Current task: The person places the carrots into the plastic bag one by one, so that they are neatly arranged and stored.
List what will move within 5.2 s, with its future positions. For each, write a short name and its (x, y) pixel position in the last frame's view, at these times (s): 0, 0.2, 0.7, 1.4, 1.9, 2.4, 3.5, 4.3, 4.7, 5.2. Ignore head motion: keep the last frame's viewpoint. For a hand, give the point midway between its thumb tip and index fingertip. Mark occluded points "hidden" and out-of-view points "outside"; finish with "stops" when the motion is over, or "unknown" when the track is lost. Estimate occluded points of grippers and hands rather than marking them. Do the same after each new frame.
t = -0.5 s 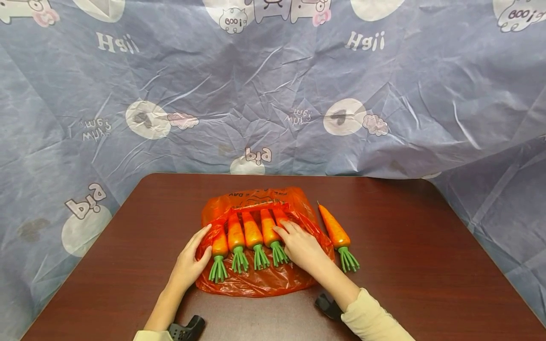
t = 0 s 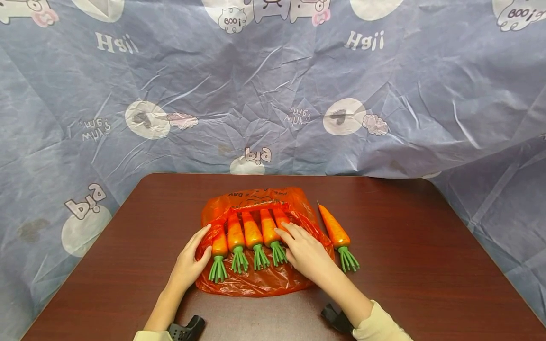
orange toy carrot with green top: (337, 234) (337, 234) (337, 234) (337, 234) (337, 234) (336, 233) (341, 232) (338, 229) (329, 233) (317, 250)
right hand: (287, 239) (287, 242) (300, 247) (338, 239) (347, 238) (344, 242) (347, 236) (346, 236) (339, 243) (326, 261)

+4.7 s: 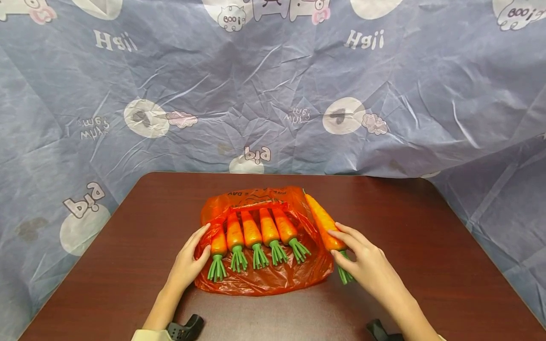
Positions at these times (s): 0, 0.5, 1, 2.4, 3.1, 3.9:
orange toy carrot with green top: (328, 232) (316, 250) (301, 251) (285, 227) stops
right hand: (338, 242) (325, 260) (308, 260) (280, 226) (284, 233) (319, 217)

